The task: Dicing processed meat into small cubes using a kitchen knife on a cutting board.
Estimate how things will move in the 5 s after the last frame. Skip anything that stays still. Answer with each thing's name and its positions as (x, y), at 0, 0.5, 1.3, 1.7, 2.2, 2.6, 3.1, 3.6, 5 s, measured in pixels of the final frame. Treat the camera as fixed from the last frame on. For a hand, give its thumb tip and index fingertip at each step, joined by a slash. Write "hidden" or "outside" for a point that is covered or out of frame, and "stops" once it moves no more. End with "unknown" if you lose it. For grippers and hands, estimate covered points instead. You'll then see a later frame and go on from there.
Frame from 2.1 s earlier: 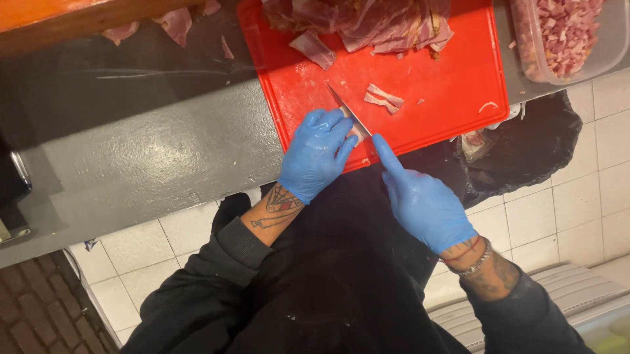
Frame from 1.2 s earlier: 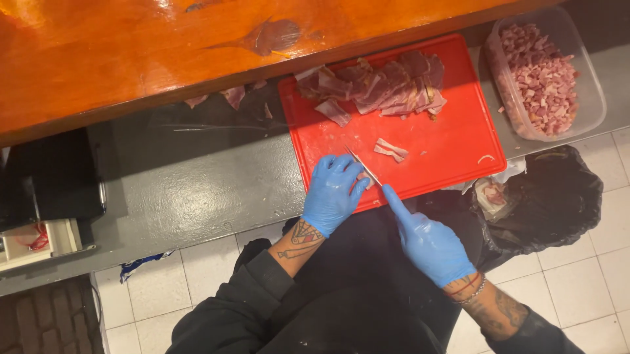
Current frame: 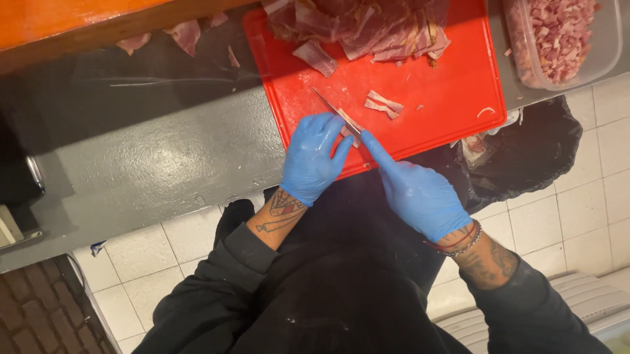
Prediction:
kitchen knife: (348, 123) (351, 122) (345, 126) (336, 122) (360, 131) (406, 130) (432, 139) (397, 157) (431, 134)
bacon piece cut into strips and cubes: (348, 128) (345, 131) (345, 126) (342, 120) (350, 131) (356, 132) (354, 130) (348, 123) (403, 121)
left hand: (353, 138)/(346, 125) (350, 138)/(344, 135) (344, 134)/(344, 134) (344, 136)/(344, 135) (344, 141)/(340, 137) (346, 144)/(348, 128) (352, 140)/(356, 119) (342, 137)/(353, 118) (404, 132)/(407, 113)
right hand: (387, 175)/(368, 134) (378, 164)/(365, 123) (391, 173)/(367, 130) (388, 166)/(355, 127) (398, 178)/(379, 138) (424, 163)/(418, 129) (439, 182)/(439, 150) (410, 203)/(411, 163) (443, 191)/(442, 149)

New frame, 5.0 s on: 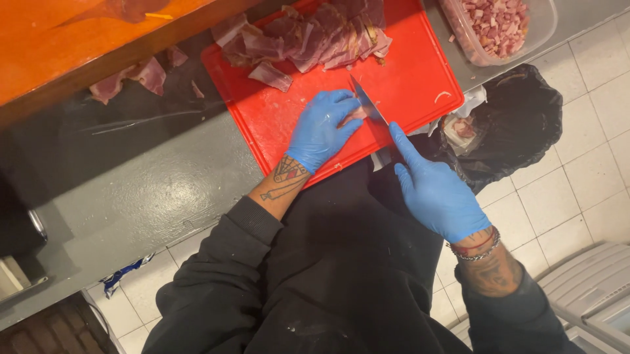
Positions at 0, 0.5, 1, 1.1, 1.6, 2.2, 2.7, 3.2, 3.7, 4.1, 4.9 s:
kitchen knife: (380, 120) (372, 104) (368, 107) (371, 104) (362, 109) (359, 114) (361, 119) (352, 113) (342, 109) (347, 123) (334, 122)
bacon piece cut into strips and cubes: (357, 114) (358, 105) (355, 109) (351, 112) (354, 110) (349, 108) (347, 109) (343, 112) (342, 106) stops
left hand: (361, 123)/(359, 106) (360, 117)/(355, 111) (358, 120)/(354, 110) (359, 121)/(353, 106) (354, 120)/(353, 114) (349, 122)/(345, 118) (344, 121)/(340, 116) (345, 125)/(338, 115) (340, 128)/(337, 124) (339, 129)/(334, 124) (335, 130)/(331, 128)
right hand: (402, 171)/(395, 132) (404, 159)/(395, 123) (386, 145)/(381, 108) (394, 145)/(387, 110) (386, 157)/(375, 118) (387, 165)/(375, 126) (387, 165)/(379, 127) (372, 148)/(366, 112) (369, 164)/(358, 124) (375, 176)/(363, 134) (369, 172)/(347, 134)

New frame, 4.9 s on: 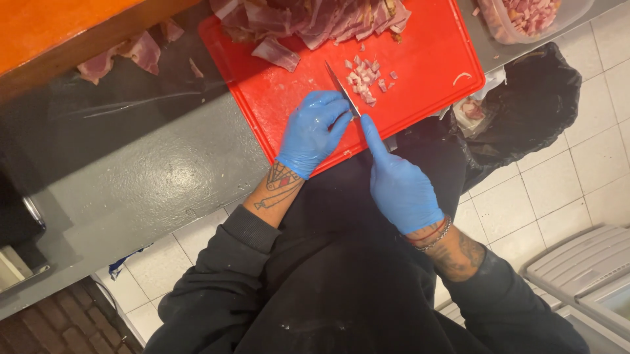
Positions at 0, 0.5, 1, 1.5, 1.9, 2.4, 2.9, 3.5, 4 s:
kitchen knife: (352, 105) (363, 85) (363, 94) (351, 117) (344, 91) (451, 69) (409, 114) (370, 137) (349, 116)
left hand: (352, 114)/(348, 111) (345, 116)/(336, 113) (339, 123)/(340, 111) (339, 117)/(333, 110) (327, 115)/(327, 104) (341, 97)/(334, 70) (351, 115)/(349, 103) (344, 121)/(338, 109) (336, 124)/(333, 117)
right hand: (386, 160)/(366, 119) (383, 142)/(378, 101) (390, 143)/(383, 107) (378, 171)/(368, 130) (363, 135)/(357, 98) (439, 123)/(452, 84) (423, 161)/(424, 123) (395, 187)/(387, 148) (370, 158)/(362, 124)

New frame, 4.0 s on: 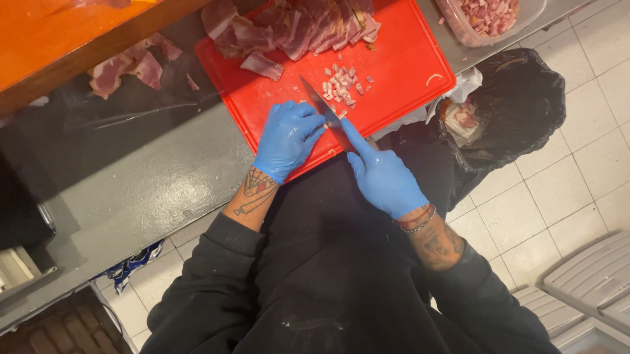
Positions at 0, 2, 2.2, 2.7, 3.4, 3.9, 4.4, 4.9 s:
kitchen knife: (332, 120) (490, 130) (452, 107) (404, 111) (439, 64) (544, 3) (481, 23) (468, 67)
bacon piece cut into strips and cubes: (340, 87) (340, 87) (340, 87) (339, 96) (430, 37) hidden hidden hidden
right hand: (354, 159)/(345, 127) (497, 176)/(502, 141) (471, 154)/(468, 116) (418, 149)/(412, 123) (448, 111)/(457, 71) (551, 65)/(545, 30) (475, 101)/(527, 142) (463, 99)/(513, 144)

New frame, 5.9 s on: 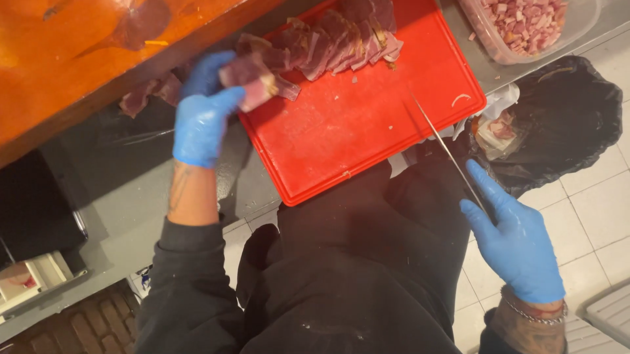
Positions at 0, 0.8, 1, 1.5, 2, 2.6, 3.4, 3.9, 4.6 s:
kitchen knife: (451, 157) (406, 156) (407, 153) (361, 142) (342, 135) (340, 128) (566, 205) (397, 159) (331, 128)
square bacon slice: (250, 81) (326, 126) (331, 130) (320, 127) (323, 132) (322, 128) (304, 133) (331, 132) (331, 131)
left hand: (235, 92)/(234, 65) (330, 149)/(300, 108) (314, 148)/(344, 121) (336, 155)/(317, 119) (327, 154)/(323, 126) (323, 159)/(321, 128) (590, 110)/(628, 60) (327, 144)/(324, 135) (316, 129)/(311, 128)
right hand: (466, 211)/(470, 169) (427, 210)/(426, 174) (431, 206)/(430, 174) (390, 193)/(382, 154) (374, 183)/(362, 150) (386, 169)/(358, 140) (552, 262)/(576, 231) (415, 201)/(415, 172) (362, 173)/(349, 135)

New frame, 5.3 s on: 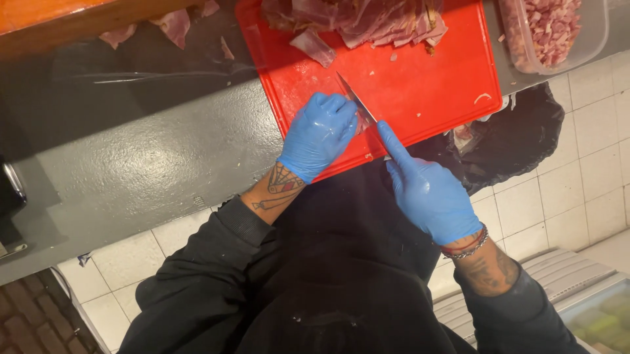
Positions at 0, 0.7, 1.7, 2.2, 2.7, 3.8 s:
kitchen knife: (367, 112) (367, 116) (363, 111) (364, 120) (359, 114) (349, 101)
right hand: (393, 169)/(382, 129) (389, 166)/(382, 126) (382, 159)/(378, 119) (388, 173)/(381, 133) (383, 163)/(376, 125) (367, 159)/(363, 121)

